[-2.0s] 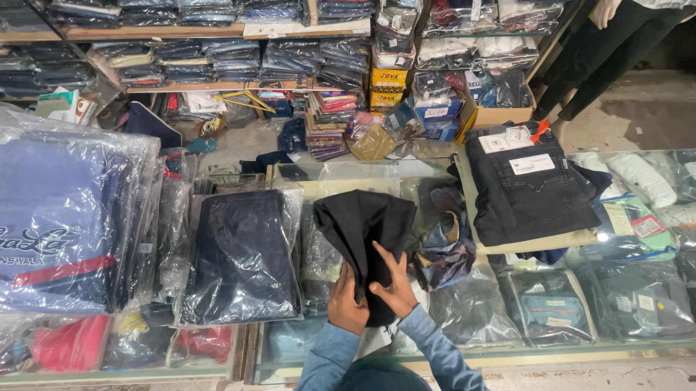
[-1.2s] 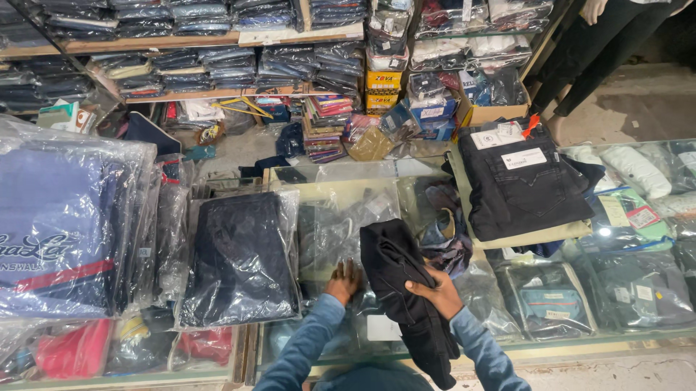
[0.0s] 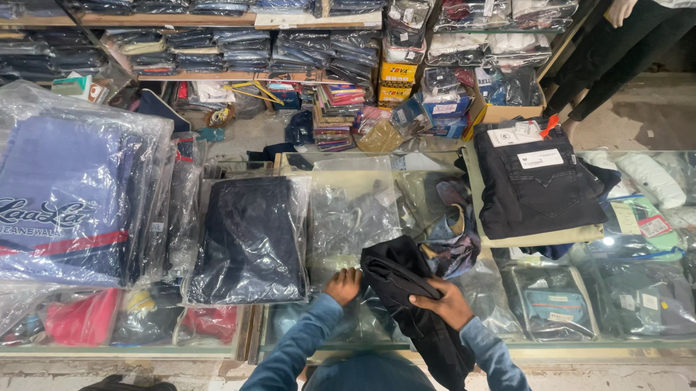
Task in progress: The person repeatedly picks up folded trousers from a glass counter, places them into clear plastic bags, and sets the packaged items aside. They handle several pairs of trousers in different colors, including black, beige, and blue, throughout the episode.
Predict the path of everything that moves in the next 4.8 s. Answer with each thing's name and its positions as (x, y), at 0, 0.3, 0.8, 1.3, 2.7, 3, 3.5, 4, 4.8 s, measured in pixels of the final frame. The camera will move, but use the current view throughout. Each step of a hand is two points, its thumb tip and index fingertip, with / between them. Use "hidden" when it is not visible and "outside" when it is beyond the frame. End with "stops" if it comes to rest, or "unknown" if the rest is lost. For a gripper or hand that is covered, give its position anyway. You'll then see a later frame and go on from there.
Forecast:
black trousers with yellow-lettered patch: (416, 304) (421, 304) (451, 281) (418, 272) (378, 230) (376, 248) (418, 272) (440, 278) (439, 276)
clear plastic bag: (353, 217) (348, 213) (365, 194) (361, 201) (361, 201) (361, 201) (366, 211) (375, 213) (359, 185)
left hand: (355, 276)/(356, 270) (361, 244)/(346, 225) (336, 234)/(334, 238) (376, 285)/(372, 270) (374, 265)/(351, 236) (385, 289)/(382, 252) (365, 277)/(371, 260) (356, 222)/(355, 218) (336, 200)/(338, 188)
right hand: (414, 302)/(414, 291) (430, 318)/(431, 303) (470, 285)/(454, 272) (442, 264)/(434, 248) (384, 275)/(378, 235) (376, 278)/(378, 251) (442, 255)/(425, 252) (465, 264)/(447, 255) (464, 260)/(444, 248)

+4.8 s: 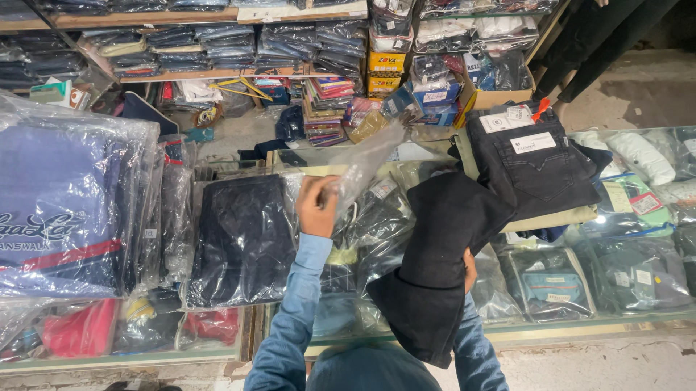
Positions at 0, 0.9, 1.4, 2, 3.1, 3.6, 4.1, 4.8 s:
black trousers with yellow-lettered patch: (440, 261) (425, 284) (418, 303) (411, 300) (392, 267) (391, 245) (390, 234) (380, 213)
clear plastic bag: (357, 174) (374, 216) (370, 206) (358, 203) (387, 165) (385, 190) (366, 207) (376, 187)
left hand: (334, 191)/(335, 178) (346, 246)/(348, 236) (359, 232)/(368, 226) (357, 261)/(372, 243) (358, 250)/(373, 238) (335, 276)/(342, 252) (333, 301)/(333, 279) (339, 275)/(344, 247)
right hand: (464, 244)/(444, 233) (422, 262)/(419, 260) (406, 297)/(409, 289) (392, 287)/(396, 272) (403, 245)/(416, 214) (411, 234)/(405, 218) (402, 211)/(396, 199) (379, 191)/(388, 181)

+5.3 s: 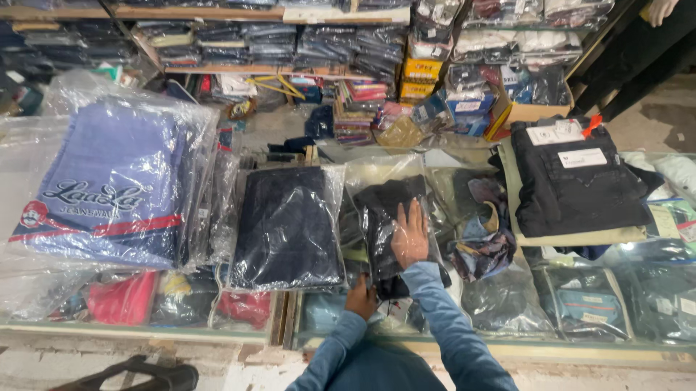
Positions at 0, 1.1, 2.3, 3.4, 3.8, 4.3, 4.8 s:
black trousers with yellow-lettered patch: (394, 234) (385, 205) (385, 216) (387, 218) (383, 218) stops
clear plastic bag: (391, 223) (385, 205) (385, 216) (387, 218) (383, 218) stops
left hand: (375, 290)/(369, 278) (366, 273)/(363, 267) (367, 271)/(360, 267) (365, 276)/(354, 256) (363, 280)/(365, 263) (359, 286)/(364, 273) (337, 292)/(361, 277)
right hand: (397, 230)/(400, 202) (350, 212)/(356, 198) (352, 219)/(353, 200) (396, 287)/(397, 271) (403, 275)/(408, 244) (415, 288)/(416, 266) (445, 276)/(407, 270)

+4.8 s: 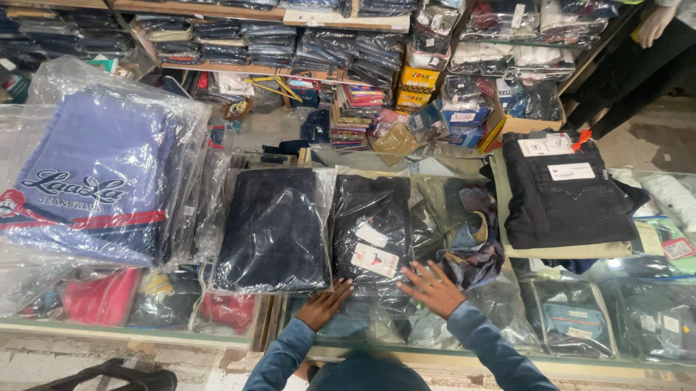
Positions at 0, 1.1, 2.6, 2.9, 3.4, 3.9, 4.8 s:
black trousers with yellow-lettered patch: (373, 230) (383, 232) (389, 238) (374, 221) (378, 222) (388, 242) (398, 231)
clear plastic bag: (373, 230) (383, 232) (389, 238) (374, 221) (378, 222) (388, 242) (398, 231)
multicolored patterned cloth: (473, 239) (473, 239) (440, 231) (395, 234) (387, 224) (475, 217) (478, 235)
left hand: (325, 300)/(350, 286) (352, 271)/(358, 279) (365, 298)/(340, 284) (359, 280)/(343, 277) (360, 282)/(335, 269) (367, 304)/(343, 271) (401, 321)/(398, 297)
right hand: (435, 287)/(396, 280) (408, 287)/(394, 267) (428, 252)/(432, 238) (367, 285)/(352, 261) (366, 276)/(350, 262) (442, 236)/(458, 208) (426, 278)/(411, 269)

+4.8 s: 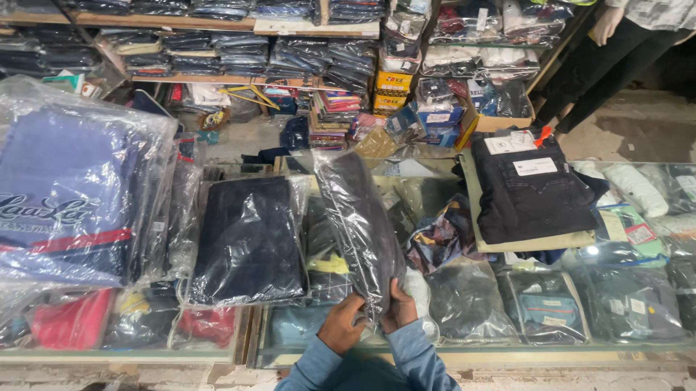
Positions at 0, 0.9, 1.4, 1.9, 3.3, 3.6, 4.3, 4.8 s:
black trousers with yellow-lettered patch: (362, 234) (226, 232) (228, 239) (224, 231) stops
clear plastic bag: (362, 234) (226, 232) (228, 239) (224, 231) stops
clear plastic bag: hidden outside outside outside outside outside (73, 110) (320, 214)
left hand: (372, 322)/(367, 299) (211, 291)/(213, 286) (230, 288)/(237, 288) (82, 337)/(95, 327) outside outside (104, 193)/(104, 190) (326, 275)/(326, 277)
right hand: (396, 279)/(382, 270) (239, 176)/(232, 172) (235, 183)/(221, 163) outside outside outside (146, 128)/(114, 113) (363, 240)/(351, 233)

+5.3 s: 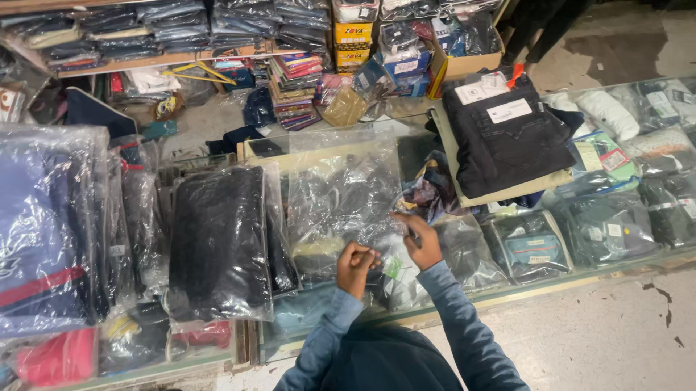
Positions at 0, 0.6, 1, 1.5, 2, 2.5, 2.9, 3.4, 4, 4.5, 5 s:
clear plastic bag: (344, 195) (372, 187) (372, 187) (372, 187) (372, 187) (372, 187) (372, 187) (372, 187) (372, 187) (329, 194) (328, 194)
black trousers with orange tag: (506, 133) (492, 133) (498, 136) (487, 134) (463, 194) (395, 226) (377, 250) (373, 249) (374, 240) (385, 278) (404, 284)
left hand: (372, 253)/(367, 256) (476, 204)/(484, 168) (493, 193)/(490, 149) (493, 185)/(496, 168) (449, 184)/(432, 118) (373, 229)/(370, 213) (365, 257)/(342, 243) (366, 265)/(355, 237) (352, 280)/(354, 244) (328, 262)/(331, 247) (327, 251)/(330, 239)
right hand: (409, 239)/(395, 215) (506, 179)/(503, 173) (503, 181)/(520, 178) (535, 166)/(519, 158) (514, 202)/(508, 163) (464, 196)/(445, 191) (410, 234)/(413, 224) (397, 257)/(401, 225) (383, 249)/(391, 223) (383, 285)/(385, 264) (399, 294)/(397, 272)

